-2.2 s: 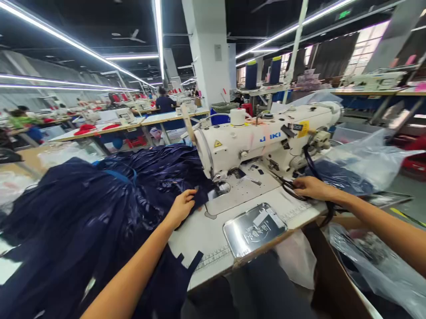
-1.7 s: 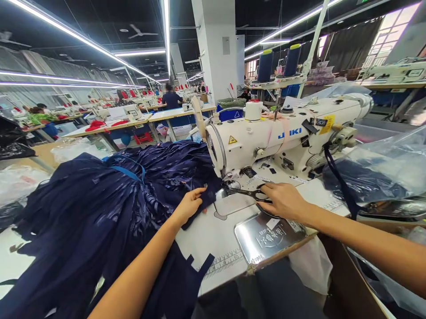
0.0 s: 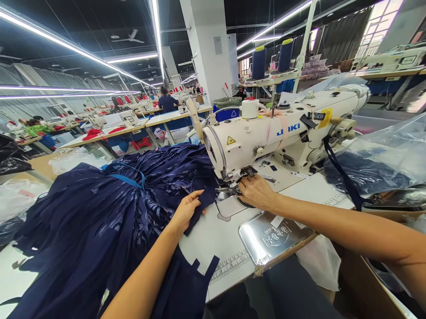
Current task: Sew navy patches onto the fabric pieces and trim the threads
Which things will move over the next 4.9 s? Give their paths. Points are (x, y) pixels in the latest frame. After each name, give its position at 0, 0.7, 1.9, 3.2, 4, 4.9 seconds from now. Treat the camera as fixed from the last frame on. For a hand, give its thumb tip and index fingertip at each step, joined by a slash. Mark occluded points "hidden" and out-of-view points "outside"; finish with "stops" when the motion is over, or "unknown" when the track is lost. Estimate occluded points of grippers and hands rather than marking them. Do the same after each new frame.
black-handled scissors: (233, 190) (276, 191) (291, 191) stops
tied bundle of navy fabric pieces: (123, 213) (118, 227) (91, 263) (104, 249) (106, 265) (124, 240)
left hand: (202, 204)/(210, 192) (188, 198)/(188, 198) (184, 256)/(190, 244) (165, 279)/(168, 261) (185, 300)/(182, 276) (146, 256)/(137, 239)
right hand: (238, 195)/(243, 189) (279, 194)/(282, 195) (186, 231)/(197, 237) (190, 252)/(188, 250) (267, 295)/(260, 302) (199, 229)/(196, 235)

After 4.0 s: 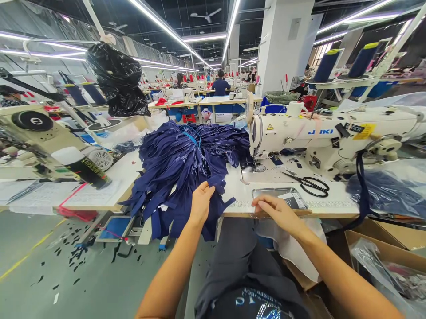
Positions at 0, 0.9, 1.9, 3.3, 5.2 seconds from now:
tied bundle of navy fabric pieces: (188, 164) (188, 164) (195, 160) (167, 166) (189, 173)
left hand: (219, 187)/(218, 182) (200, 172)/(197, 163) (160, 176)/(156, 162) unknown
right hand: (257, 203)/(252, 208) (233, 166)/(229, 169) (199, 161)/(198, 159) (196, 158)/(202, 161) unknown

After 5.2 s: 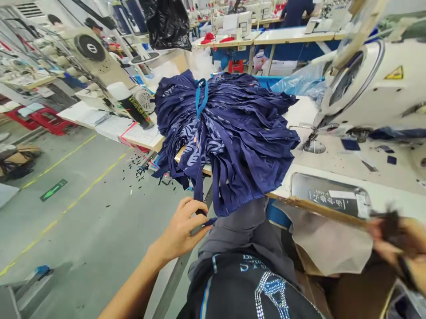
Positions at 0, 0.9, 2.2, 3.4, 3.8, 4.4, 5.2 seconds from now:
black-handled scissors: hidden (242, 233) (249, 225) (253, 222) (248, 225) (256, 218) (261, 212)
left hand: (209, 222)/(207, 226) (206, 210)/(207, 213) (229, 206)/(236, 198) (223, 204)/(233, 190) (229, 202)/(237, 196) (233, 203)/(231, 205) (238, 195)/(236, 199)

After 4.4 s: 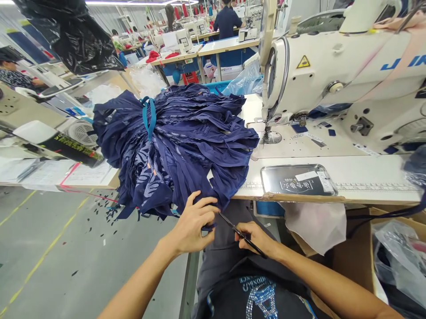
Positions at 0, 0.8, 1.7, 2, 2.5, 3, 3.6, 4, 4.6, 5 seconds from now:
black-handled scissors: (241, 234) (245, 225) (246, 225) (243, 225) (234, 217) (237, 218) (236, 223) (240, 213) (235, 218) (237, 216)
left hand: (211, 228)/(209, 232) (213, 217)/(213, 223) (215, 208)/(216, 211) (210, 205)/(205, 212) (196, 196)/(184, 198) (199, 203)/(191, 202) (211, 205)/(214, 203) (209, 207)/(211, 209) (211, 200)/(216, 194) (214, 201)/(211, 206)
right hand: (235, 246)/(238, 243) (237, 235)/(238, 232) (239, 234)/(240, 231) (241, 237)/(240, 235) (232, 223)/(228, 227) (231, 231)/(237, 229) (236, 237)/(239, 236) (237, 221)/(236, 223) (227, 227)/(233, 224) (238, 228)/(234, 227)

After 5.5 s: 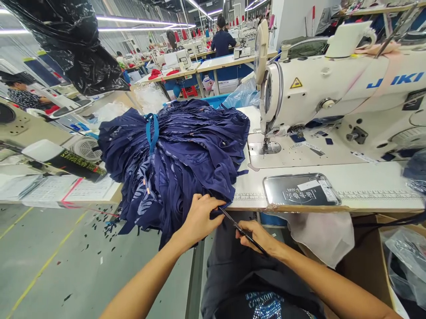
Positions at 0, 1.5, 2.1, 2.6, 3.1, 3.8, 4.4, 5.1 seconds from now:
black-handled scissors: (242, 230) (237, 265) (242, 262) (245, 258) (226, 259) (224, 241) (235, 239) (234, 228)
tied bundle of navy fabric pieces: (173, 159) (176, 169) (176, 164) (176, 164) (174, 166) (173, 165) (175, 161) (176, 159)
left hand: (221, 212)/(225, 206) (191, 269)/(195, 279) (211, 234)/(212, 237) (158, 273)/(170, 279) (183, 264)/(180, 276) (197, 240)/(202, 213) (203, 218)/(202, 223) (213, 207)/(214, 206)
right hand: (242, 243)/(239, 241) (237, 287)/(237, 276) (244, 286)/(242, 267) (248, 275)/(240, 269) (230, 277)/(223, 273) (220, 257)/(224, 250) (227, 250)/(233, 242) (231, 242)/(231, 239)

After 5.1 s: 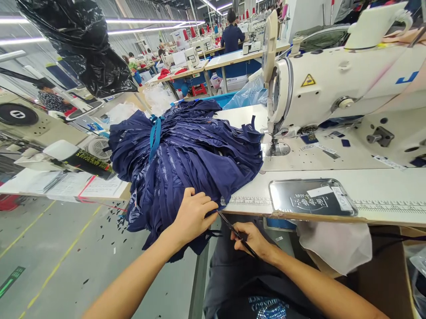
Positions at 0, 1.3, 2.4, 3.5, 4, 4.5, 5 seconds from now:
black-handled scissors: (237, 233) (218, 272) (228, 266) (244, 260) (251, 262) (244, 251) (234, 238)
tied bundle of navy fabric pieces: (180, 161) (171, 171) (168, 170) (171, 170) (170, 167) (171, 171) (170, 171)
left hand: (216, 211)/(218, 210) (165, 255)/(174, 244) (190, 247)/(193, 246) (207, 248)/(209, 239) (220, 239)/(217, 241) (208, 246)/(208, 251) (212, 225)/(214, 219)
right hand: (233, 248)/(235, 243) (211, 292)/(219, 281) (219, 289)/(230, 273) (235, 273)/(241, 267) (247, 279)/(249, 268) (245, 270)/(242, 263) (237, 253)/(236, 251)

